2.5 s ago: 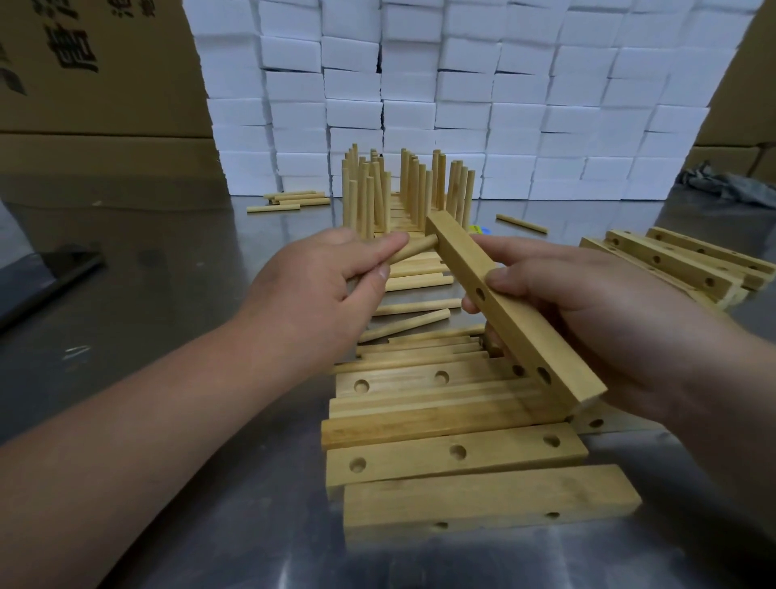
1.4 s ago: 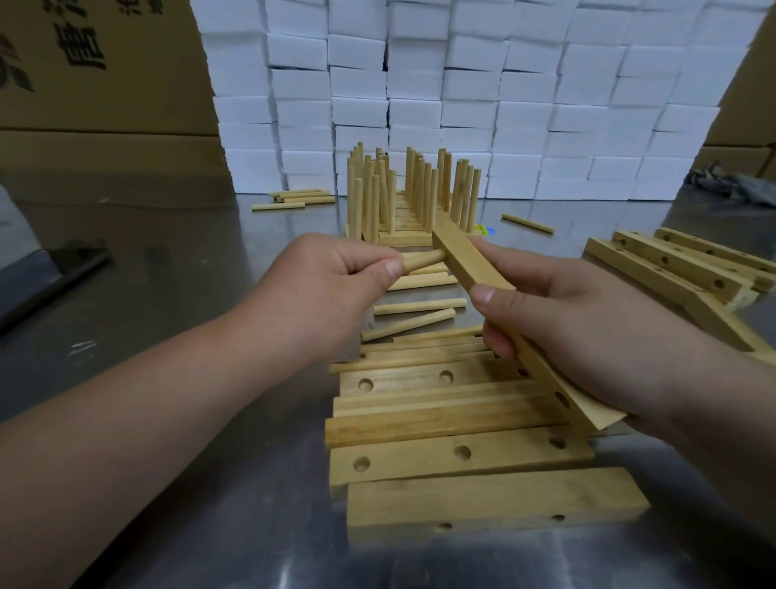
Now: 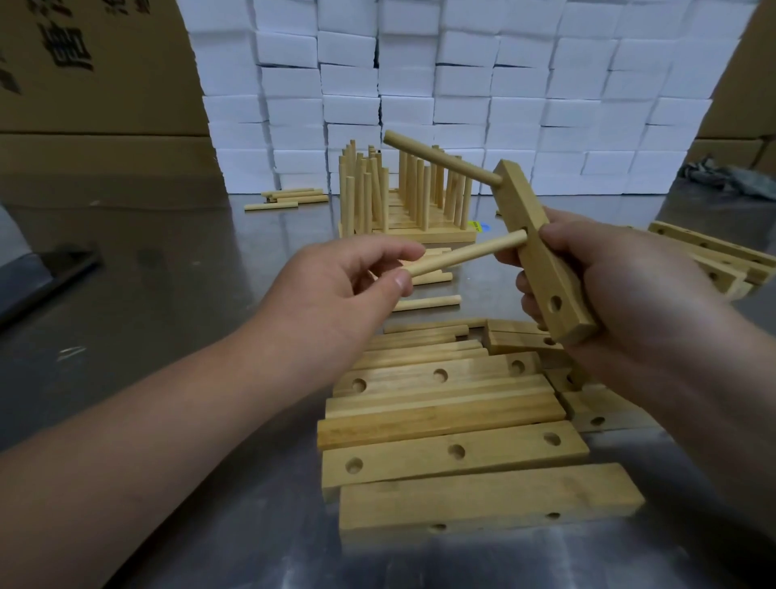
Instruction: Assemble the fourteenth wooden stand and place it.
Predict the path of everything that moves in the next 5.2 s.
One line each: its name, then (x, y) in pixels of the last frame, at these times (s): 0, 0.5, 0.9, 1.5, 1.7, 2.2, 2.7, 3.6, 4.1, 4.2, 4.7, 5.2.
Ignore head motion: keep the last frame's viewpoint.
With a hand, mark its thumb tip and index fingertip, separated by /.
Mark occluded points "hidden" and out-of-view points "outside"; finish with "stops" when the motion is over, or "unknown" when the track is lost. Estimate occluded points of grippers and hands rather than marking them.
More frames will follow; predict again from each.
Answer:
wooden bar with three holes: (542, 249) (547, 261) (538, 272) (524, 266) (524, 266) (521, 271) (519, 268) (475, 236) (519, 230) (515, 231) stops
wooden dowel: (443, 159) (513, 143) (540, 154) (406, 179) (407, 183) (408, 202) (401, 202) (364, 197) (449, 158) (448, 158) (436, 166) (434, 162)
wooden dowel: (461, 255) (447, 258) (412, 236) (430, 245) (428, 245) (434, 255) (436, 257) (402, 237) (449, 192) (446, 193) (437, 203) (437, 202)
wooden dowel: (420, 302) (420, 302) (420, 302) (420, 302) (420, 302) (420, 302) (420, 302) (420, 302) (420, 302) (420, 302) (394, 299) (385, 268)
left hand: (413, 267)/(440, 251) (397, 254)/(438, 244) (372, 231)/(401, 224) (387, 237)/(408, 219) (383, 236)/(407, 220) (394, 253)/(427, 239) (408, 255)/(427, 237) (384, 233)/(402, 254) (359, 278)/(389, 292) (366, 285)/(400, 298) (377, 301)/(387, 317) (359, 278)/(380, 267)
right hand: (529, 235)/(498, 243) (543, 226)/(509, 245) (519, 238)/(490, 240) (521, 253)/(477, 234) (520, 250)/(479, 231) (509, 244)/(482, 212) (509, 239)/(475, 209) (490, 242)/(463, 261) (522, 234)/(502, 244) (518, 240)/(495, 250) stops

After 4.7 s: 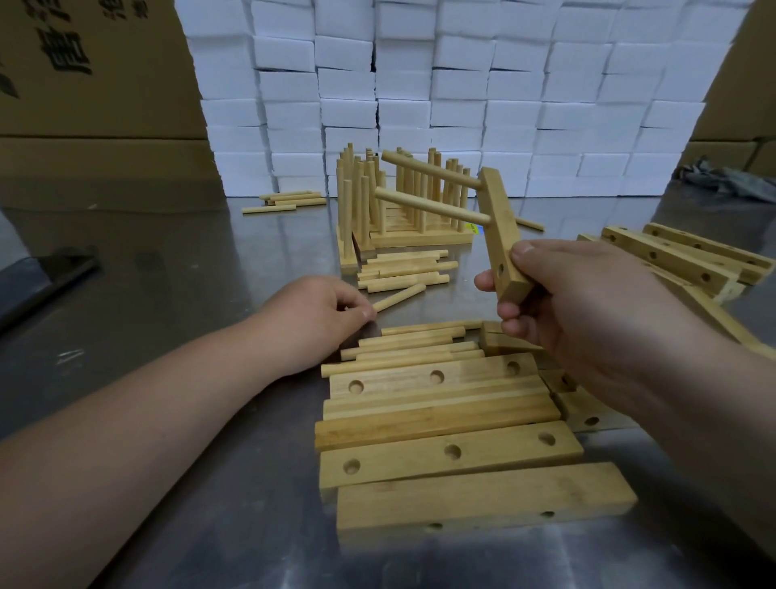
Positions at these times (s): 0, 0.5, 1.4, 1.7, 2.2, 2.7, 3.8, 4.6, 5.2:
wooden bar with three holes: (503, 234) (504, 233) (489, 233) (490, 228) (490, 230) (489, 227) (481, 218) (476, 233) (484, 220)
wooden dowel: (432, 170) (430, 166) (409, 168) (408, 160) (408, 159) (408, 156) (385, 155) (402, 141) (445, 116)
wooden dowel: (433, 206) (433, 206) (415, 213) (415, 208) (413, 204) (415, 204) (404, 212) (408, 182) (415, 170)
wooden dowel: (390, 301) (382, 271) (429, 269) (430, 268) (434, 265) (434, 277) (436, 282) (420, 242) (378, 238)
left hand: (375, 303)/(384, 319) (357, 280)/(378, 270) (410, 272)/(437, 265) (410, 270)/(434, 277) (411, 267)/(439, 261) (412, 276)/(440, 253) (438, 267)/(460, 293) (360, 172)/(404, 214) (487, 309)/(467, 304)
right hand: (505, 243)/(483, 254) (509, 244)/(489, 252) (494, 250)/(474, 275) (495, 245)/(467, 267) (494, 244)/(468, 253) (497, 240)/(471, 249) (486, 252)/(460, 243) (488, 254)/(455, 257) (451, 280)/(427, 295)

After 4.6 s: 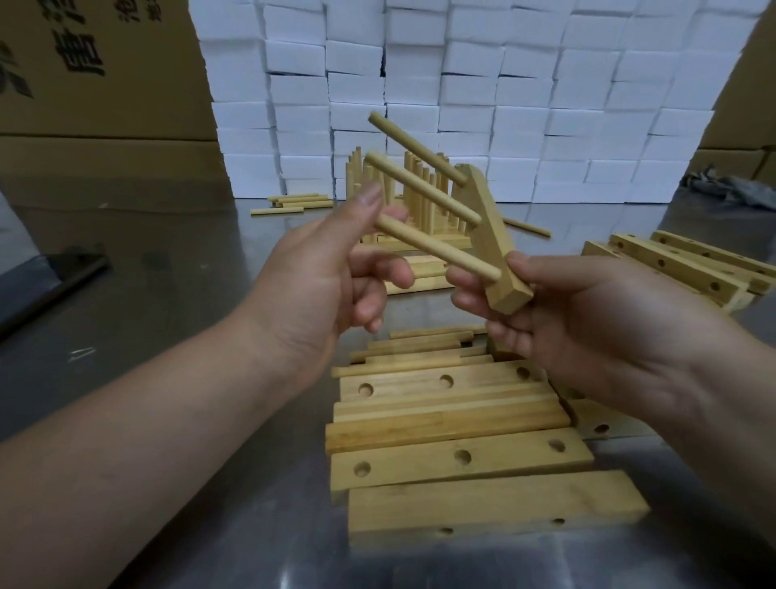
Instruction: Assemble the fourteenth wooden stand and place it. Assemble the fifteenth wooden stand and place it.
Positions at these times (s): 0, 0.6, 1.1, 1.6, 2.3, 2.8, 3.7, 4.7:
wooden bar with three holes: (489, 239) (498, 227) (302, 133) (300, 263) (322, 252) (343, 239) stops
wooden dowel: (418, 148) (466, 125) (248, 25) (293, 196) (320, 196) (335, 187) stops
wooden dowel: (423, 188) (434, 178) (225, 80) (285, 212) (316, 208) (335, 197) stops
wooden dowel: (436, 248) (396, 244) (214, 157) (273, 235) (313, 223) (336, 208) stops
wooden dowel: (438, 330) (438, 330) (438, 330) (438, 330) (438, 330) (438, 330) (438, 330) (425, 304)
left hand: (376, 177)/(417, 219) (499, 314)/(478, 310) (307, 194)/(301, 211) (303, 279)/(289, 301) (332, 258)/(309, 254) (337, 245)/(334, 231) (423, 262)/(435, 278) (414, 300)/(434, 298)
right hand: (499, 260)/(466, 262) (462, 286)/(439, 300) (499, 270)/(476, 253) (487, 266)/(471, 258) (470, 273)/(455, 270) (466, 293)/(441, 278) (452, 419)/(454, 384) (436, 436)/(408, 380)

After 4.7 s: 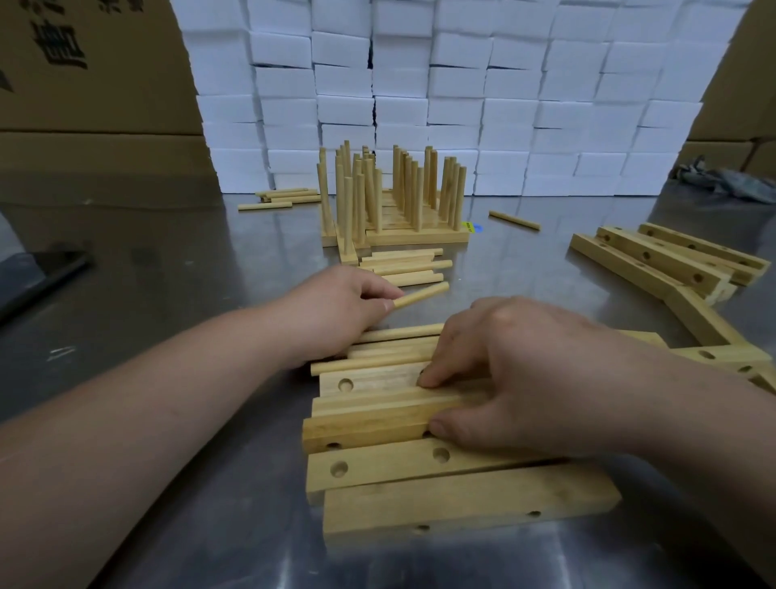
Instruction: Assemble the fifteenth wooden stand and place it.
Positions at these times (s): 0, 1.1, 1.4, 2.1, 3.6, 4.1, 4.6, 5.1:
darker wooden bar with three holes: (427, 423) (481, 285) (500, 283) (496, 294) (520, 238) (526, 235) (534, 230) (523, 230)
wooden dowel: (407, 299) (358, 216) (381, 231) (381, 248) (460, 289) (465, 295) (411, 242) (462, 292)
left hand: (398, 295)/(418, 292) (330, 223)/(361, 209) (355, 233)/(380, 212) (381, 245)/(390, 227) (449, 286)/(462, 270) (458, 314)/(484, 278) (393, 207)/(405, 216) (469, 300)/(506, 253)
right hand: (413, 431)/(389, 375) (463, 259)/(449, 278) (469, 260)/(449, 240) (465, 272)/(437, 229) (513, 221)/(504, 204) (518, 223)/(506, 206) (526, 214)/(520, 195) (514, 214)/(506, 185)

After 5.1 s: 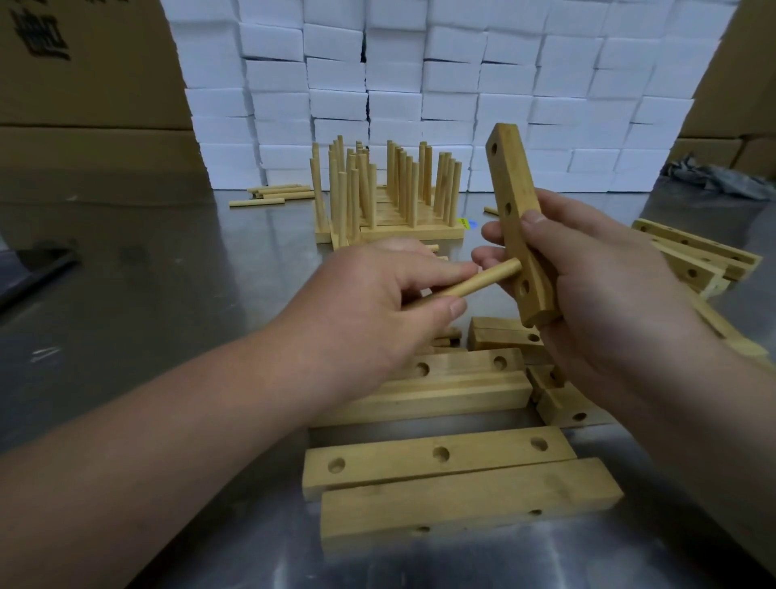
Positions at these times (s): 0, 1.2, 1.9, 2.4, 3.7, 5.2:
darker wooden bar with three holes: (521, 225) (534, 230) (525, 240) (504, 250) (489, 253) (491, 273)
wooden dowel: (463, 288) (497, 232) (469, 272) (451, 309) (437, 336) (497, 235)
wooden dowel: (396, 322) (396, 322) (400, 319) (432, 250) (421, 256) (435, 202)
left hand: (468, 296)/(506, 248) (378, 199)/(417, 233) (400, 312)/(401, 311) (409, 254)/(436, 236) (401, 206)/(430, 251) (333, 207)/(346, 207)
right hand: (513, 209)/(504, 179) (535, 214)/(511, 218) (520, 227)/(501, 211) (500, 234)/(480, 216) (485, 239)/(460, 218) (488, 251)/(451, 261)

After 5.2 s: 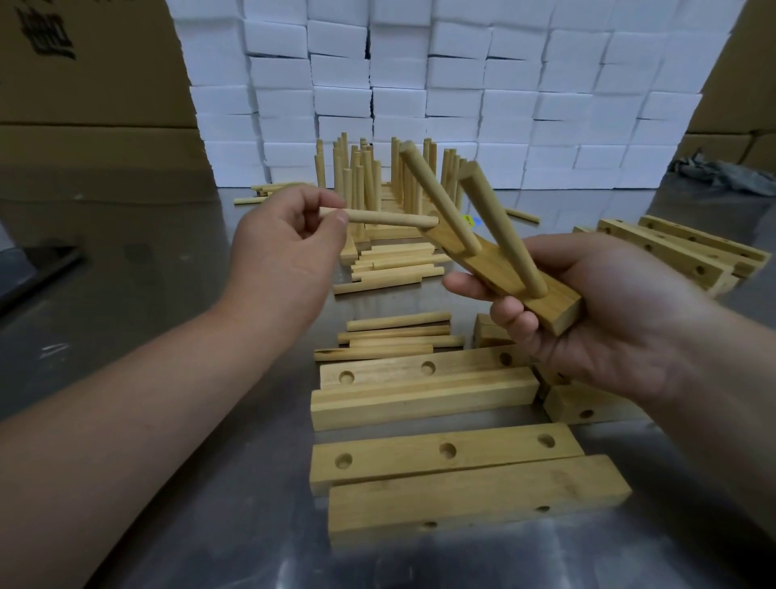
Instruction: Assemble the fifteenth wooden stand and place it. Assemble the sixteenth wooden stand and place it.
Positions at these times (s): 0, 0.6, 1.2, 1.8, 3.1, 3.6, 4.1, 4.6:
darker wooden bar with three holes: (497, 270) (481, 289) (472, 301) (507, 265) (307, 168) (274, 242) (288, 241) (317, 233)
wooden dowel: (503, 231) (480, 271) (482, 265) (542, 171) (248, 108) (246, 204) (267, 216) (308, 199)
wooden dowel: (441, 198) (405, 237) (406, 241) (506, 169) (294, 89) (268, 194) (280, 198) (307, 186)
wooden dowel: (378, 217) (360, 213) (365, 226) (479, 168) (322, 78) (285, 189) (290, 186) (305, 176)
left hand: (339, 204)/(352, 204) (354, 183)/(373, 181) (362, 190)/(366, 204) (461, 243)/(459, 280) (285, 173)/(284, 211) (257, 240)/(249, 273) (281, 250)/(255, 278) (325, 233)/(294, 255)
right hand: (494, 248)/(456, 258) (477, 259)/(445, 278) (465, 275)/(437, 293) (502, 238)/(455, 246) (499, 227)/(484, 240) (496, 229)/(482, 222) (491, 229)/(474, 236) (439, 282)/(412, 273)

